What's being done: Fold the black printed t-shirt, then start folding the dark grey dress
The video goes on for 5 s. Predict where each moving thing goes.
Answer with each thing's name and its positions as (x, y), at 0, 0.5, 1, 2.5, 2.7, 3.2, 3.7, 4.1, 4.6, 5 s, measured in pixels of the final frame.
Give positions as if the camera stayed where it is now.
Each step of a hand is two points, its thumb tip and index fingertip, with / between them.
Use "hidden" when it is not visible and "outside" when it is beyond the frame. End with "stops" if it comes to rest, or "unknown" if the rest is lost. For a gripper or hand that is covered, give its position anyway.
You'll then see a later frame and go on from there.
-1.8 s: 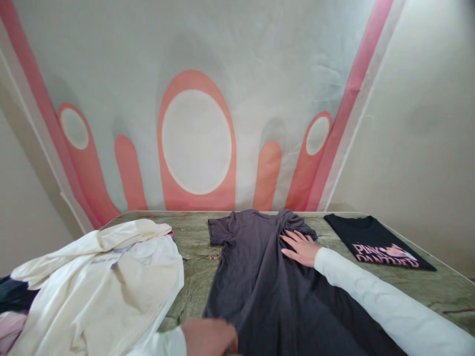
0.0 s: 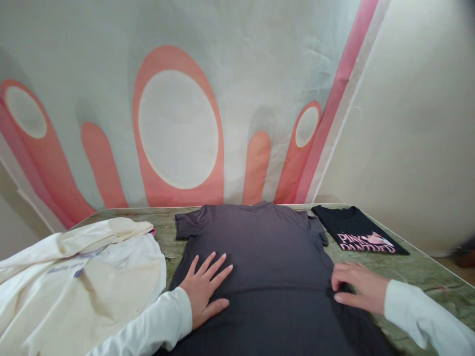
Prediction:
dark grey dress: (263, 285) (258, 279) (260, 276) (248, 276) (248, 276) (263, 271) (262, 268) (259, 267) (259, 267) (242, 262)
left hand: (231, 303)/(233, 268) (220, 256)/(218, 236) (255, 233)/(253, 222) (181, 212)/(180, 212) (182, 213)/(180, 214) (232, 219)/(227, 213) (227, 217)/(222, 209) (221, 217)/(217, 208) (230, 217)/(224, 207) (314, 247)/(305, 235)
right hand: (337, 294)/(338, 293) (319, 278)/(310, 257) (267, 231)/(261, 223) (283, 213)/(283, 210) (283, 213)/(284, 210) (304, 208)/(299, 204) (310, 213)/(312, 214) (307, 209)/(307, 207) (312, 227)/(322, 234) (311, 232)/(318, 234)

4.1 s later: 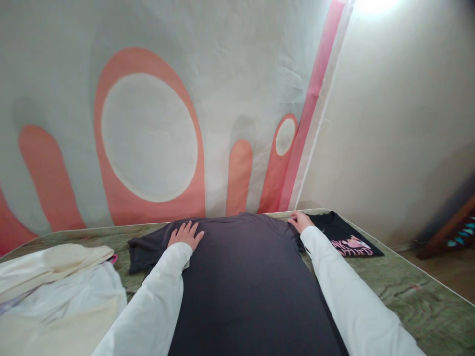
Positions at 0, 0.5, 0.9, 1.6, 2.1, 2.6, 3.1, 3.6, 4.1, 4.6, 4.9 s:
dark grey dress: (245, 289) (245, 290) (225, 287) (219, 286) (222, 284) (221, 285) (220, 286) (219, 287) (241, 293) (242, 295) (238, 296)
left hand: (202, 233)/(197, 223) (211, 233)/(205, 222) (301, 261)/(291, 248) (295, 245)/(291, 240) (294, 244)/(293, 242) (301, 249)/(297, 248) (282, 239)/(268, 230) unknown
right hand: (291, 219)/(291, 216) (297, 238)/(307, 244) (296, 243)/(304, 245) (298, 234)/(303, 233) (302, 238)/(304, 236) (301, 233)/(305, 233) (293, 220)/(297, 222) (281, 204)/(283, 204) (264, 232)/(261, 224) (273, 252)/(269, 254) (261, 254)/(253, 250)

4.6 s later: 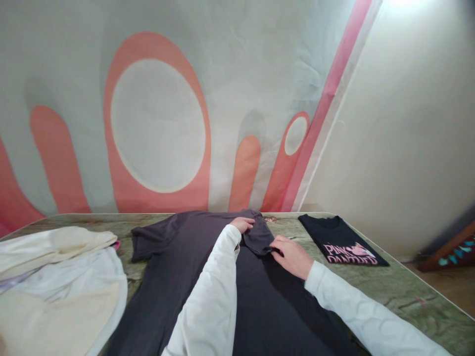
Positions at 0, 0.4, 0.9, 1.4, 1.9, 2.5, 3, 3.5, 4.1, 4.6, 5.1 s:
dark grey dress: (240, 291) (237, 292) (233, 294) (233, 302) (232, 308) (228, 296) (227, 280) (227, 280) (230, 282) stops
left hand: (253, 228)/(256, 221) (241, 223)/(246, 216) (239, 227)/(233, 220) (238, 222)/(240, 214) (232, 217)/(230, 211) (228, 224)/(227, 216) (226, 224)/(225, 219) (222, 223)/(224, 219) (223, 221)/(223, 216) (225, 221)/(218, 221) (226, 226)/(221, 225)
right hand: (275, 251)/(271, 253) (263, 252)/(256, 248) (322, 342)/(319, 328) outside outside (284, 311)/(278, 310) (258, 213)/(252, 211) (255, 214)/(252, 213) (257, 211)/(256, 212) (261, 212)/(260, 209) (257, 215)/(258, 213)

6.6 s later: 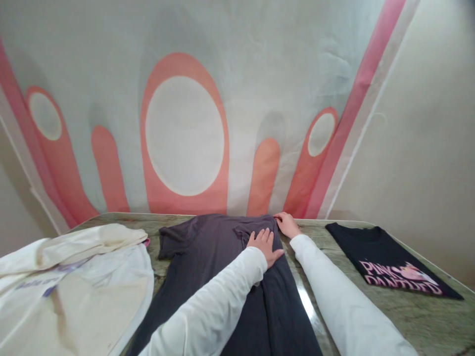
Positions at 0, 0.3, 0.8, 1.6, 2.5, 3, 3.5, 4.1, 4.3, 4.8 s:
dark grey dress: (215, 277) (233, 297) (231, 296) (232, 298) (234, 301) (234, 300) (233, 303) stops
left hand: (283, 249)/(275, 234) (273, 254)/(271, 240) (240, 229)/(236, 230) (237, 231)/(236, 234) (273, 262)/(274, 247) (234, 235)/(240, 229) (235, 234)/(238, 228) (238, 232)/(238, 228) (237, 232)/(239, 229) (234, 231)/(239, 223)
right hand: (277, 219)/(273, 218) (280, 215)/(277, 215) (278, 220)/(278, 217) (276, 222)/(276, 218) (271, 223)/(267, 220) (271, 224)/(269, 221) (245, 257)/(242, 250) (255, 252)/(253, 253) (251, 258)/(249, 255) (257, 251)/(258, 253)

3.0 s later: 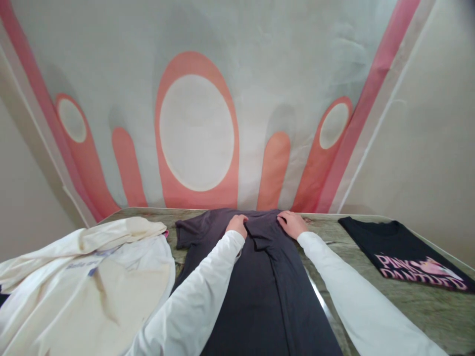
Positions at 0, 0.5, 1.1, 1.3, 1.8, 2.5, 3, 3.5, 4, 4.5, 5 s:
right hand: (280, 217)/(278, 214) (257, 247)/(253, 240) (266, 243)/(264, 244) (262, 249)/(261, 245) (268, 241)/(269, 244) (269, 236)/(272, 243) (268, 240)/(265, 238) (265, 245)/(262, 246) (264, 250)/(258, 246) (262, 252)/(250, 248) (262, 250)/(256, 247)

